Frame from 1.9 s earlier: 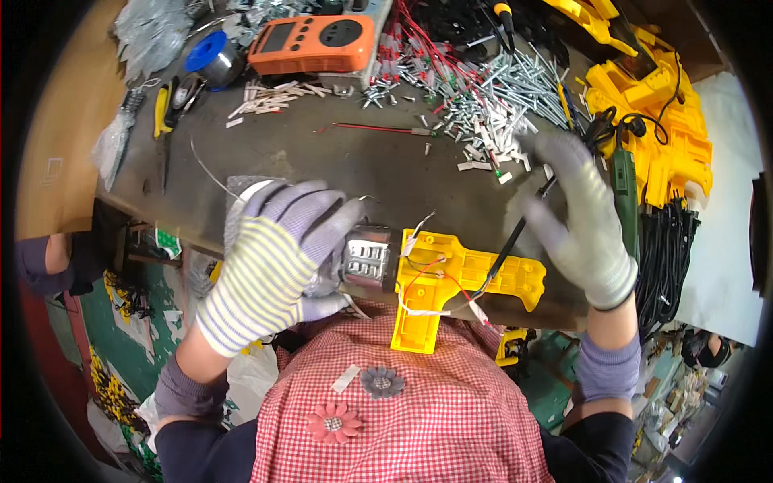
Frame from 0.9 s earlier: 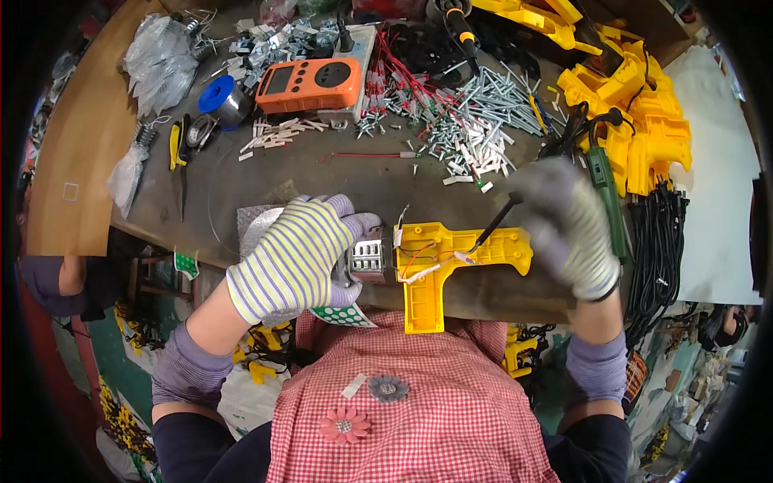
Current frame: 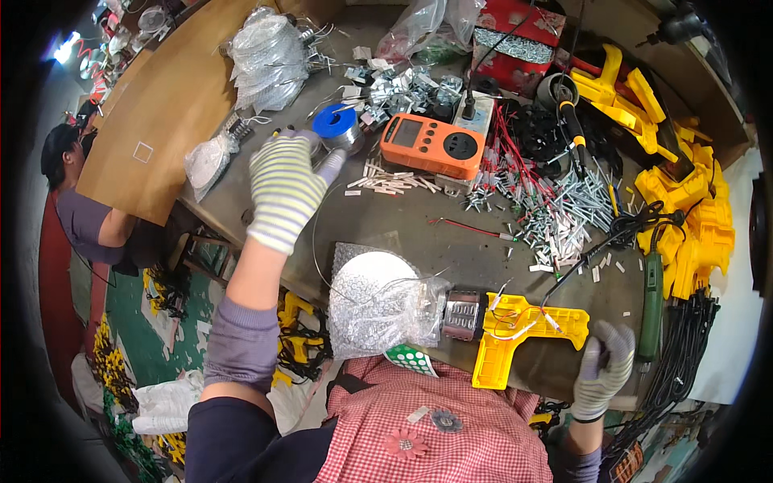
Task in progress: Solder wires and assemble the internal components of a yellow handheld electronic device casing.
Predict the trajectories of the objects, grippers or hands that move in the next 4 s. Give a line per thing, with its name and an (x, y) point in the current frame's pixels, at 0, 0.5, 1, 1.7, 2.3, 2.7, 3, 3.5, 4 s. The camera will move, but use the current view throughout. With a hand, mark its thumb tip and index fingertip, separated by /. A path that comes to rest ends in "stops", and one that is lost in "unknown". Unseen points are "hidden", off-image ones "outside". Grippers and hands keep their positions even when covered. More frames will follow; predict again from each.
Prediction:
yellow casing with bubble-wrapped metal head: (498, 318) (498, 318) (498, 318) (498, 318) (478, 316) (476, 316) (477, 317) (476, 316) (483, 313)
short pale wire piece: hidden hidden (462, 472) (579, 374) (516, 369) (493, 361) (491, 357) (479, 349) (474, 337)
left hand: (321, 153)/(314, 151) (285, 57)/(270, 54) (354, 457)/(361, 430) (445, 383)/(463, 343) (443, 384)/(460, 366) (440, 383)/(458, 369) (442, 380)/(459, 369) (441, 382)/(461, 368) (456, 353)/(468, 311)
right hand: (598, 337)/(602, 326) (591, 338)/(596, 327) (572, 449)/(623, 379) (589, 414)/(581, 398) (544, 407)/(538, 385) (526, 403)/(519, 376) (530, 388)/(519, 366) (523, 373)/(510, 352) (498, 368)/(494, 331)

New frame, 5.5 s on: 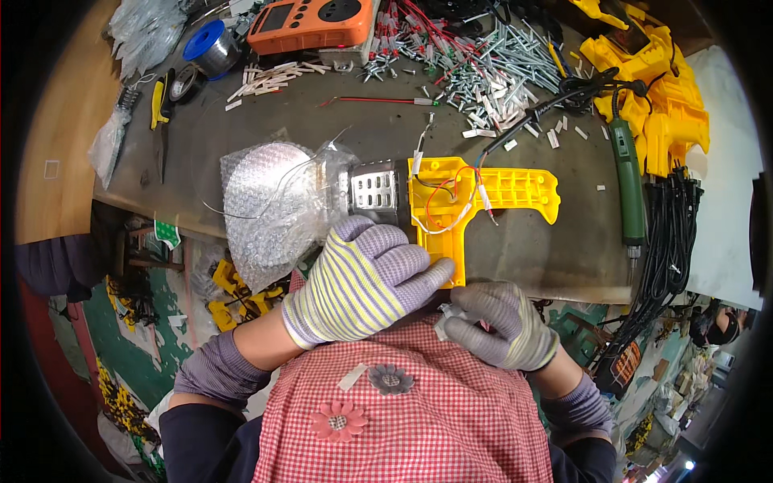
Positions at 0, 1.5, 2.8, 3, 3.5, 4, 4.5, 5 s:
yellow casing with bubble-wrapped metal head: (423, 193) (450, 186) stops
black and orange soldering iron: outside outside (614, 107) (568, 141) (545, 144) (533, 141) (532, 142) (538, 149)
small metal thermostat switch: (448, 321) (441, 244) stops
thin solder wire strand: (260, 215) (260, 215) hidden hidden (243, 167) (244, 161) (226, 125) (228, 147)
left hand: (412, 294)/(445, 271) (418, 304)/(422, 281) (329, 200)/(342, 162) (363, 225)/(398, 174) (370, 250)/(408, 226) (379, 249)/(412, 229) (359, 179)/(359, 132) (406, 172)/(403, 144)
right hand: (452, 337)/(446, 318) (429, 285)/(440, 269) (694, 103)/(660, 78) (650, 101)/(615, 83) (624, 88)/(589, 78) (617, 84)/(581, 77) (613, 86)/(576, 79) (619, 94)/(579, 85)

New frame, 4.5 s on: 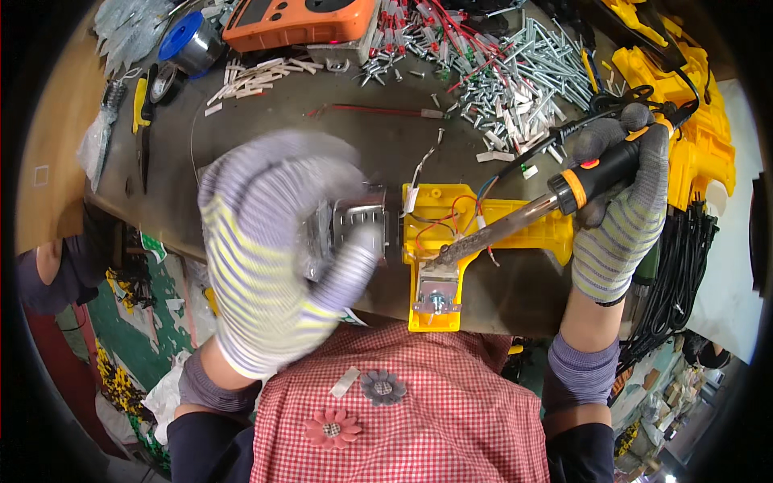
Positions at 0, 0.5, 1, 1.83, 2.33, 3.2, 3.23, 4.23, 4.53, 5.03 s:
black and orange soldering iron: (563, 193) (567, 199) (570, 204) (578, 215) (574, 221) (605, 266) (606, 266) (608, 265) (604, 260) (602, 252)
thin solder wire strand: (194, 151) (199, 178) (200, 190) (195, 153) (193, 157) (191, 159) (193, 158) (200, 148) (205, 144) (276, 244)
left hand: (350, 215)/(349, 166) (406, 209)/(404, 184) (414, 221)/(424, 207) (424, 244)/(428, 227) (427, 248)/(429, 232) (411, 257)/(422, 241) (412, 258)/(423, 241) (422, 251)/(422, 233) (417, 250)/(434, 238) (334, 249)/(332, 186)
right hand: (661, 128)/(619, 107) (665, 137)/(620, 114) (672, 150)/(633, 122) (687, 177)/(659, 143) (687, 184)/(658, 144) (674, 242)/(655, 228) (674, 241)/(655, 228) (676, 242)/(657, 230) (674, 240)/(653, 219) (670, 239)/(651, 217)

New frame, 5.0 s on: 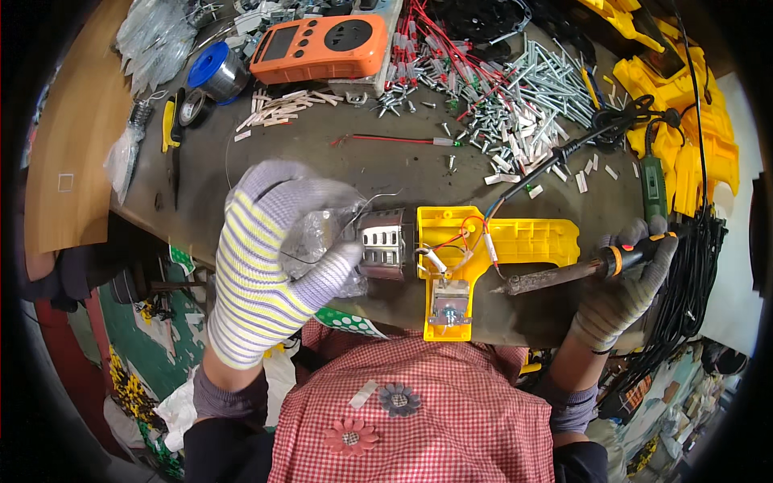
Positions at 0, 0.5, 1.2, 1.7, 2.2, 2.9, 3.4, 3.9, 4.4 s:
black and orange soldering iron: (606, 262) (614, 258) (599, 240) (596, 248) (591, 254) (611, 290) (586, 270) (599, 273) (589, 273)
thin solder wire strand: (302, 260) (368, 194) (279, 207) (280, 205) (278, 203) (282, 184) (285, 184) (298, 194) (302, 195)
left hand: (355, 263)/(354, 208) (315, 244)/(321, 217) (388, 284)/(403, 270) (390, 276)/(402, 262) (389, 277)/(401, 264) (479, 271)/(494, 253) (433, 243)/(479, 212) (440, 261)/(491, 231) (449, 265)/(498, 237)
right hand: (675, 244)/(655, 224) (687, 234)/(665, 209) (687, 198)/(659, 168) (695, 214)/(669, 184) (692, 231)/(666, 199) (689, 271)/(670, 249) (670, 258)/(647, 233) (680, 271)/(659, 238) (676, 263)/(651, 229)

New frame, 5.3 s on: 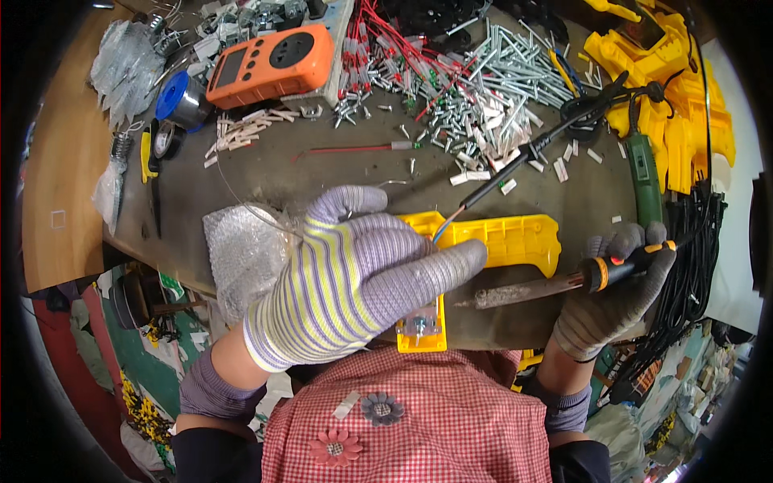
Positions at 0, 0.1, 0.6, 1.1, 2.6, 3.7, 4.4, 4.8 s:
yellow casing with bubble-wrapped metal head: (457, 234) (457, 234) (457, 234) (457, 234) (401, 244) (420, 248) (430, 249) (444, 249)
black and orange soldering iron: (591, 275) (590, 279) (591, 274) (628, 103) (467, 3) stops
small metal thermostat switch: (420, 322) (420, 322) (420, 322) (420, 322) (428, 300) (418, 302) stops
thin solder wire strand: (260, 217) (261, 218) (261, 212) (258, 216) (283, 218) stops
left hand: (420, 280)/(459, 260) (420, 283)/(465, 260) (422, 283)/(476, 252) (419, 293)/(466, 254) (415, 339)/(439, 329) (381, 269)/(384, 247) (394, 282)/(400, 260) (403, 281)/(412, 256)
right hand: (673, 255)/(652, 235) (671, 254)/(651, 235) (673, 255)/(653, 228) (678, 161)/(670, 125) (447, 291)/(438, 278) (424, 341)/(412, 324) stops

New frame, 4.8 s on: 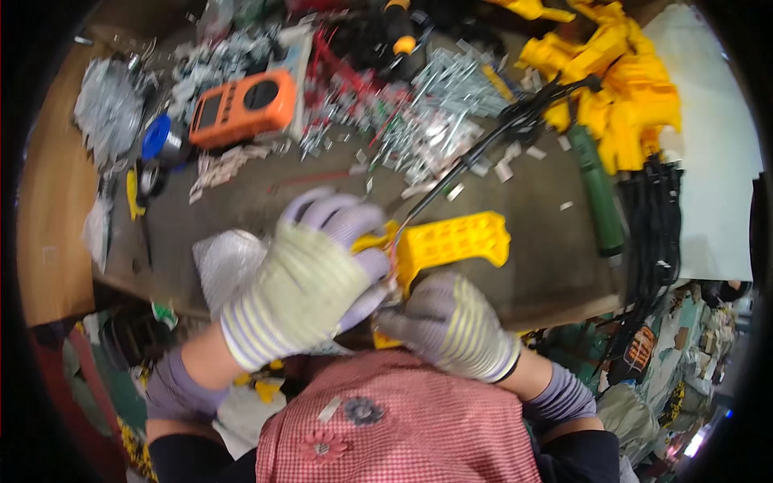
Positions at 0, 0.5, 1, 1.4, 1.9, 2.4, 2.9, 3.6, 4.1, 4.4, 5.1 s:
yellow casing with bubble-wrapped metal head: (405, 251) (367, 257) (371, 254) (368, 257) (372, 254) (362, 256) (351, 248) (367, 250) (364, 258) (374, 258) (368, 266)
black power cord with plug: (523, 118) (529, 118) (541, 103) (482, 10) (480, 104) (388, 32) (374, 28) (402, 35) (395, 32) stops
left hand: (374, 286)/(378, 262) (380, 330)/(396, 315) (387, 332)/(400, 315) (391, 329)/(398, 313) (388, 334)/(404, 319) (373, 342)/(372, 331) (366, 314)/(353, 309) (365, 321)/(377, 307) (338, 365)/(334, 352) (303, 356)/(293, 340) (320, 356)/(318, 342)
right hand: (398, 338)/(386, 324) (578, 66)/(606, 75) (620, 48)/(609, 53) (327, 41)/(307, 28) (267, 51)/(266, 45) (246, 96)/(243, 85) (233, 106)/(228, 95) (246, 99)/(238, 82) (410, 333)/(408, 317) (430, 327)/(431, 312) (322, 377)/(310, 357)

